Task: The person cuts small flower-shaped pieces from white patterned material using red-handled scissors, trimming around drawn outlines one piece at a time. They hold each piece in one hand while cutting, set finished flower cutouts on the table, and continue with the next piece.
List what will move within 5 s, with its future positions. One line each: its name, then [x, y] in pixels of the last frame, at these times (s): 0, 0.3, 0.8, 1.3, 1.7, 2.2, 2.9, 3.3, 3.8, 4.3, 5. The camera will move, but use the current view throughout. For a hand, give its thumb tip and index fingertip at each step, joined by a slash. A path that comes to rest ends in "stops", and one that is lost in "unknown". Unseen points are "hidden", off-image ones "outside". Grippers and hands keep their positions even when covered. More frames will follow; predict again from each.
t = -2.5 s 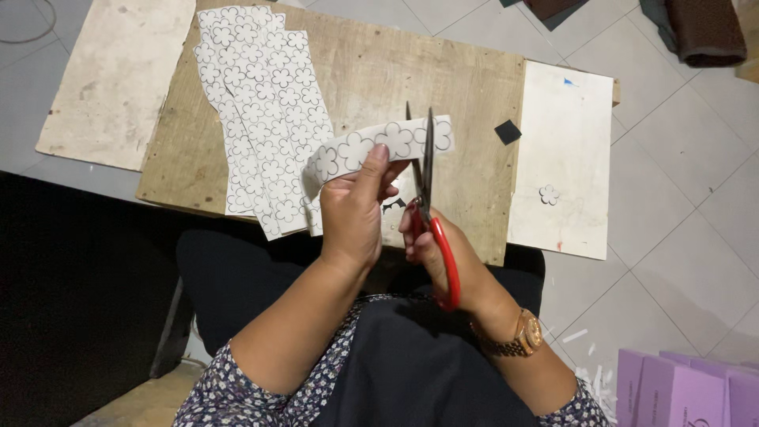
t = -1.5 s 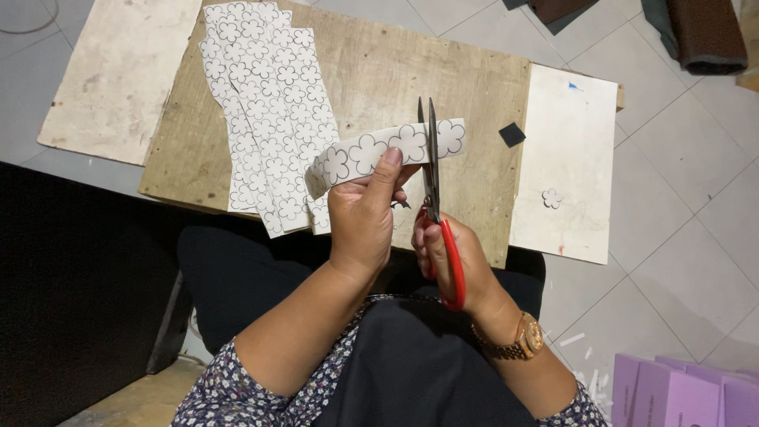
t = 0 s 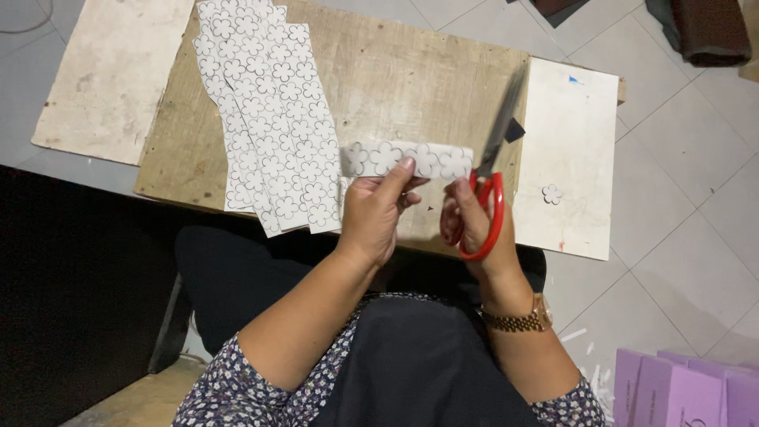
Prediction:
red-handled scissors: [484, 176] [425, 210] [430, 207] [430, 208] [430, 208] [432, 201] [449, 202] [432, 209] [432, 207] [432, 203] [488, 172]
white flower-patterned strip: [406, 160] [353, 143] [372, 149] [372, 147] [371, 148] [362, 153] [364, 143] [374, 147] [374, 147] [355, 148] [400, 167]
left hand: [406, 164]/[419, 171] [371, 145]/[385, 151] [393, 152]/[410, 158] [391, 150]/[408, 158] [389, 149]/[405, 156] [396, 152]/[409, 158] [383, 150]/[397, 156] [394, 155]/[410, 171] [395, 154]/[412, 166] [395, 149]/[410, 165] [414, 173]/[423, 180]
right hand: [463, 182]/[449, 196] [414, 233]/[403, 229] [427, 228]/[412, 230] [429, 218]/[419, 238] [426, 217]/[422, 241] [424, 210]/[416, 228] [442, 211]/[418, 212] [431, 229]/[409, 228] [432, 225]/[417, 236] [427, 214]/[424, 241] [456, 184]/[454, 197]

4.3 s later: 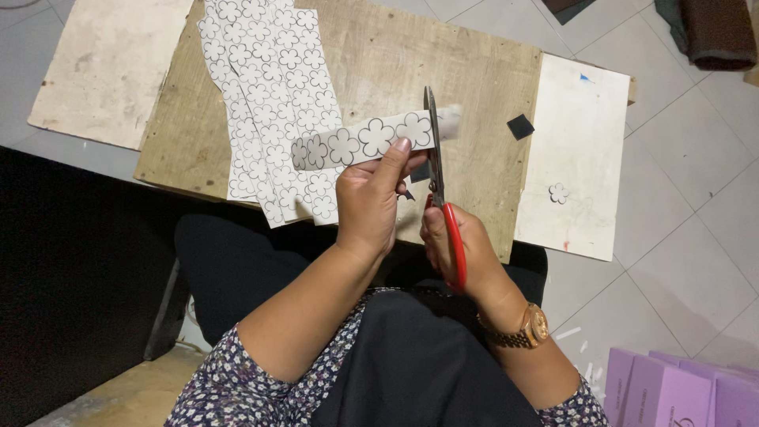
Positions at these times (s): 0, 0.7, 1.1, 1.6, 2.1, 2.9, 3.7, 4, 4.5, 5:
red-handled scissors: [439, 199] [497, 169] [435, 204] [436, 201] [437, 201] [487, 171] [435, 201] stops
white flower-patterned strip: [363, 140] [407, 161] [364, 143] [377, 149] [375, 149] [400, 163] [392, 141] stops
left hand: [403, 143]/[418, 159] [421, 168]/[430, 176] [389, 141]/[401, 145] [405, 147]/[412, 161] [405, 144]/[414, 158] [438, 177]/[443, 178] [407, 148]/[418, 155] stops
right hand: [433, 210]/[429, 237] [464, 180]/[461, 194] [419, 229]/[411, 223] [431, 221]/[418, 228] [433, 213]/[425, 235] [455, 179]/[450, 195] [429, 219]/[414, 223] [433, 220]/[419, 225] [434, 219]/[422, 231] [434, 215]/[424, 234]

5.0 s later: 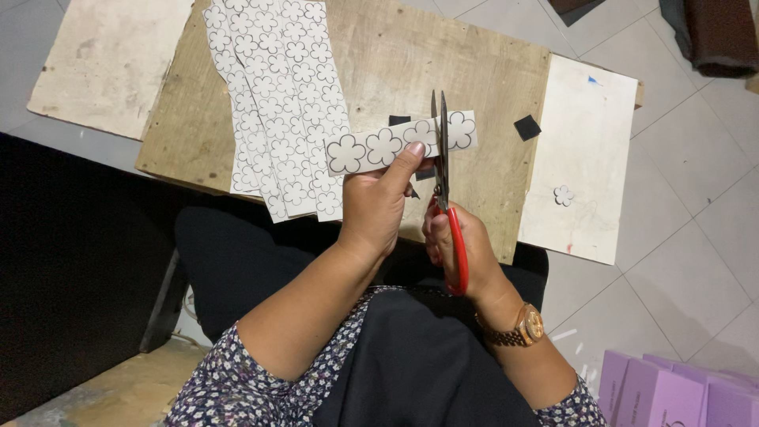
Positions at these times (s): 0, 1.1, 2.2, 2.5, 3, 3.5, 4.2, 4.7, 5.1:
red-handled scissors: [444, 199] [438, 203] [501, 171] [495, 179] [445, 201] stops
white flower-patterned strip: [400, 142] [386, 138] [427, 160] [417, 142] [428, 144] [429, 146] [426, 146] [422, 142] [403, 142]
left hand: [416, 149]/[425, 152] [406, 146]/[416, 152] [441, 177]/[447, 188] [413, 145]/[417, 146] [423, 152]/[426, 153] [423, 152]/[427, 148] [423, 149]/[425, 147] [420, 147]/[423, 147] [415, 144]/[417, 142]
right hand: [440, 215]/[428, 233] [436, 219]/[431, 241] [469, 179]/[464, 191] [474, 187]/[457, 188] [437, 226]/[418, 215] [444, 231]/[422, 216] [446, 226]/[426, 227] [443, 212]/[430, 232] [438, 211]/[432, 233]

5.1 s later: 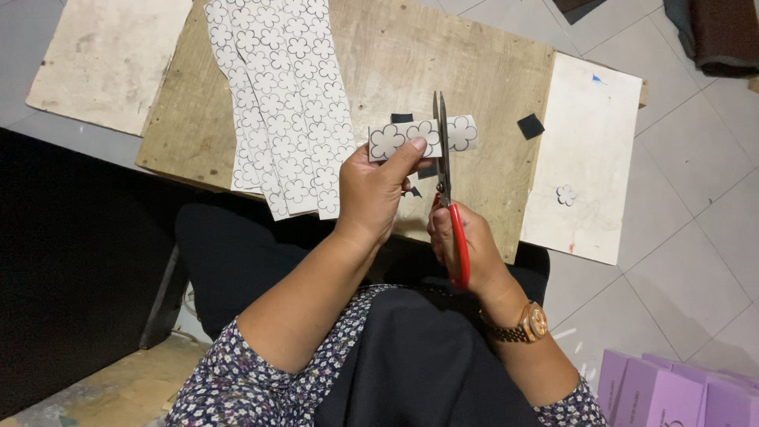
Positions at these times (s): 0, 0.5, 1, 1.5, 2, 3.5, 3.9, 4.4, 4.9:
red-handled scissors: [446, 197] [452, 194] [449, 198] [440, 200] [445, 203] [444, 199] [444, 199] [448, 196] [464, 195]
white flower-patterned strip: [406, 140] [414, 138] [411, 132] [437, 141] [438, 143] [432, 138] [424, 140] [429, 136] [393, 130]
left hand: [418, 142]/[420, 141] [403, 135]/[416, 144] [396, 137]/[402, 139] [422, 152]/[418, 157] [423, 152]/[421, 158] [423, 148]/[419, 156] [418, 146]/[417, 155] [427, 138]/[424, 144] [396, 118]/[396, 121]
right hand: [440, 210]/[434, 232] [447, 203]/[434, 220] [434, 218]/[426, 218] [434, 222]/[422, 223] [442, 230]/[421, 219] [438, 216]/[430, 230] [438, 213]/[431, 234] [441, 205]/[436, 232] [456, 192]/[446, 218]

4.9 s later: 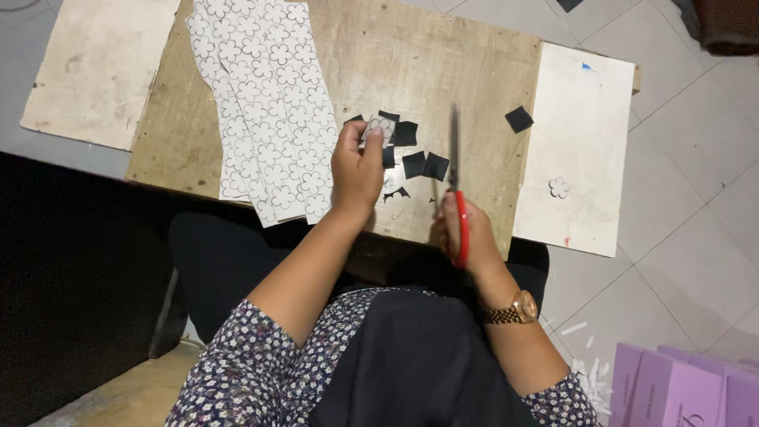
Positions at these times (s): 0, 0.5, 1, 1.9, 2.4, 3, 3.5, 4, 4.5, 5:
red-handled scissors: [455, 192] [496, 192] [510, 107] [487, 163] [473, 172] [465, 173] [471, 177] [563, 126] [507, 204] [507, 203]
white flower-patterned strip: [379, 130] [423, 154] [423, 152] [421, 150] [422, 172] [423, 172] [424, 161] [514, 31] [503, 129] [503, 134]
left hand: [381, 118]/[382, 121] [432, 143]/[423, 118] [428, 139]/[418, 124] [426, 135]/[422, 110] [443, 150]/[442, 134] [445, 157]/[444, 145] [431, 150]/[435, 143] [496, 50]/[511, 29] [490, 145]/[494, 136] [493, 145]/[489, 148]
right hand: [447, 189]/[439, 216] [464, 189]/[473, 197] [495, 106]/[515, 93] [467, 150]/[487, 140] [457, 169]/[484, 143] [454, 175]/[476, 142] [450, 174]/[475, 153] [544, 162]/[509, 122] [499, 256]/[451, 195] [506, 244]/[455, 204]

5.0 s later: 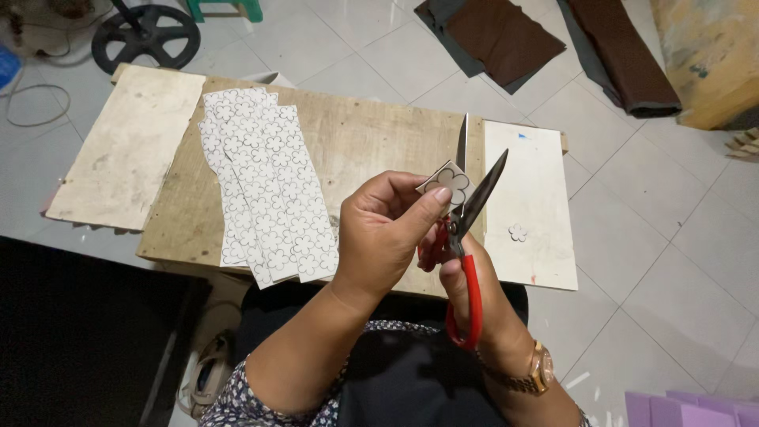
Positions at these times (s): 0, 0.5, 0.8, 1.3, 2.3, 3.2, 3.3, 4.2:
red-handled scissors: [457, 237] [447, 235] [446, 235] [443, 237] [436, 239] [432, 239] [432, 239] [445, 242]
white flower-patterned strip: [445, 185] [436, 188] [434, 188] [427, 186] [413, 184] [412, 180] [412, 187] [435, 206]
left hand: [438, 194]/[437, 196] [430, 199]/[429, 202] [430, 200]/[427, 201] [424, 195]/[421, 193] [409, 187]/[410, 174] [406, 184]/[404, 176] [410, 188]/[409, 182] [429, 208]/[431, 204]
right hand: [454, 266]/[421, 245] [447, 266]/[416, 252] [446, 260]/[417, 256] [448, 262]/[417, 258] [436, 263]/[418, 266] [429, 261]/[414, 262] [432, 267]/[412, 264] [460, 266]/[420, 271]

